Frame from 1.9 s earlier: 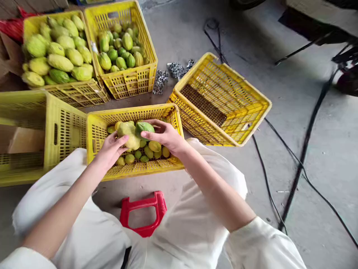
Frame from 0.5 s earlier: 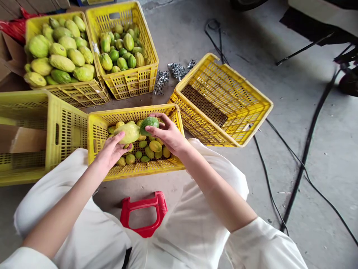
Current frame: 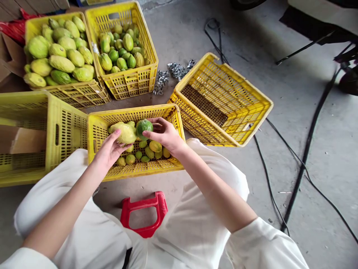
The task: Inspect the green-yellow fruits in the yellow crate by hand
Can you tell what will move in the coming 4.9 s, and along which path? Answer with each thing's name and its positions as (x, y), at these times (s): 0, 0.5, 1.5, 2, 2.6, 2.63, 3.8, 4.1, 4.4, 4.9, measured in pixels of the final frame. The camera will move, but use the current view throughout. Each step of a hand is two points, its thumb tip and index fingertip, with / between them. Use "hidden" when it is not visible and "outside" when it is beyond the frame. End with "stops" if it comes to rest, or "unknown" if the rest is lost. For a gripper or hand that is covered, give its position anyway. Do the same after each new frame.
small dark green citron: (144, 129) (142, 131) (147, 123) (149, 123) (147, 125) (146, 125) (146, 127) (148, 129) (147, 130) (144, 134)
left hand: (122, 128)/(120, 127) (123, 128)/(121, 128) (121, 128)/(118, 127) (124, 129)/(120, 128) (118, 124)/(119, 128) (118, 124)/(119, 128) (123, 129)/(120, 128) (128, 132)/(125, 130) (127, 131)/(122, 132) (124, 128)/(121, 128)
right hand: (137, 135)/(146, 123) (133, 140)/(142, 125) (140, 127)/(149, 117) (142, 125)/(151, 115) (140, 129)/(149, 118) (140, 129)/(149, 118) (139, 127)/(152, 122) (143, 131)/(148, 120) (140, 130)/(147, 124) (136, 131)/(144, 129)

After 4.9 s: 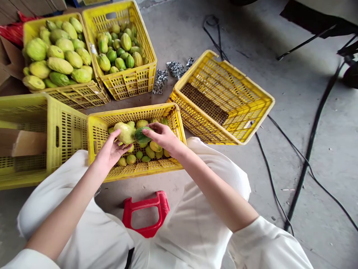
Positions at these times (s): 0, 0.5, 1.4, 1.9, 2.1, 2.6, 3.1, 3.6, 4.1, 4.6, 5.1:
small dark green citron: (143, 134) (145, 133) (149, 124) (144, 135) (144, 139) (145, 132) (145, 131) (148, 127) (147, 125) (150, 124) (145, 126)
left hand: (123, 129)/(120, 129) (126, 131)/(124, 125) (130, 134)/(125, 133) (121, 129)/(120, 130) (124, 131)/(123, 131) (128, 133)/(126, 130) (130, 135)/(130, 131) (133, 137)/(126, 132) (128, 132)/(123, 130) (125, 131)/(122, 127) (123, 129)/(124, 127)
right hand: (134, 131)/(143, 130) (140, 124)/(146, 128) (149, 118)/(154, 120) (138, 135)/(148, 129) (136, 141)/(146, 133) (139, 131)/(149, 126) (138, 131)/(150, 125) (141, 127)/(148, 121) (142, 125)/(149, 119) (148, 114)/(152, 120) (143, 127)/(151, 117)

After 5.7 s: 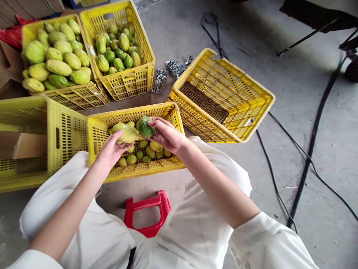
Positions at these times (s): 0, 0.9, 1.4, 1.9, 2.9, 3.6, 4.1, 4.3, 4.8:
left hand: (124, 130)/(121, 130) (129, 132)/(123, 131) (130, 134)/(123, 131) (126, 130)/(123, 130) (132, 134)/(121, 132) (125, 130)/(119, 128) (124, 131)/(121, 131) (123, 131)/(118, 130) (124, 134)/(118, 132)
right hand: (142, 121)/(147, 120) (143, 122)/(150, 117) (139, 129)/(144, 120) (139, 126)/(147, 121) (138, 128)/(146, 119) (133, 142)/(147, 126) (134, 138)/(145, 125) (136, 136)/(144, 124) (148, 119)/(148, 123)

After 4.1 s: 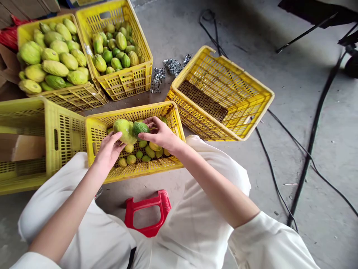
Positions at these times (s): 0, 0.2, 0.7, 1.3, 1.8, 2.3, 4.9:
bumpy yellow citron: (125, 131) (125, 132) (126, 135) (99, 141) (93, 137) (102, 136) (43, 41)
small dark green citron: (140, 130) (140, 130) (149, 126) (145, 91) (112, 38) stops
left hand: (122, 131)/(119, 131) (121, 131)/(116, 131) (122, 134)/(116, 132) (93, 138)/(90, 139) (87, 133)/(83, 137) (97, 132)/(93, 138) unknown
right hand: (132, 138)/(143, 125) (134, 136)/(143, 124) (146, 119)/(147, 122) (125, 84)/(128, 91) (139, 147)/(141, 148) (152, 156)/(153, 158) (149, 160)/(151, 163)

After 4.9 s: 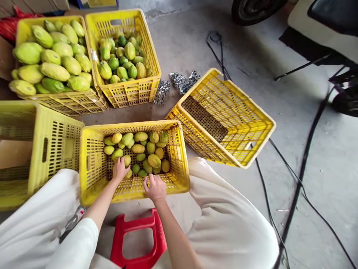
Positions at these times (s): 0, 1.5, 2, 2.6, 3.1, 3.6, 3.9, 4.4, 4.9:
large ridged green-yellow citron: (117, 155) (86, 154) (80, 155) (103, 165) (117, 155) (123, 153) stops
smooth light green citron: hidden hidden (143, 161) (146, 173) (143, 163) (145, 159) (139, 158) (142, 159) (141, 163)
right hand: (146, 178)/(147, 181) (133, 175)/(134, 168) (138, 166)/(143, 157) (145, 177)/(150, 164) (141, 165)/(145, 153) (143, 159)/(147, 151) (139, 159)/(143, 149) (138, 167)/(147, 150) (136, 172)/(150, 153)

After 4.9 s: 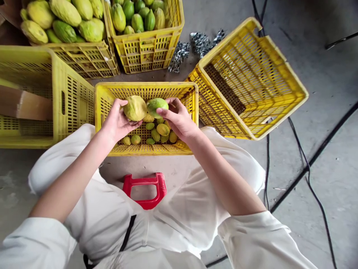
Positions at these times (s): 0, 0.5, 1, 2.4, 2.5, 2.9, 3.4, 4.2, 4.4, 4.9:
large ridged green-yellow citron: (135, 108) (136, 105) (134, 104) (135, 100) (136, 101) (135, 99) (138, 102) (136, 100) (137, 101) (134, 99)
smooth light green citron: (157, 108) (158, 108) (157, 105) (161, 100) (161, 100) (159, 102) (164, 100) (157, 108) (164, 102) (162, 100)
left hand: (130, 95)/(133, 101) (132, 94)/(133, 98) (130, 96)/(134, 98) (131, 95)/(133, 94) (131, 95)/(133, 94) (130, 95)/(129, 95) (131, 94)/(133, 95) (126, 92)/(131, 97) (127, 93)/(132, 96) (126, 89)/(131, 90)
right hand: (154, 110)/(166, 103) (153, 110)/(163, 102) (157, 108)/(162, 97) (159, 104)/(165, 93) (158, 104)/(163, 92) (157, 106)/(164, 96) (158, 101)/(163, 91) (156, 115)/(158, 97) (159, 110)/(165, 95) (159, 107)/(167, 93)

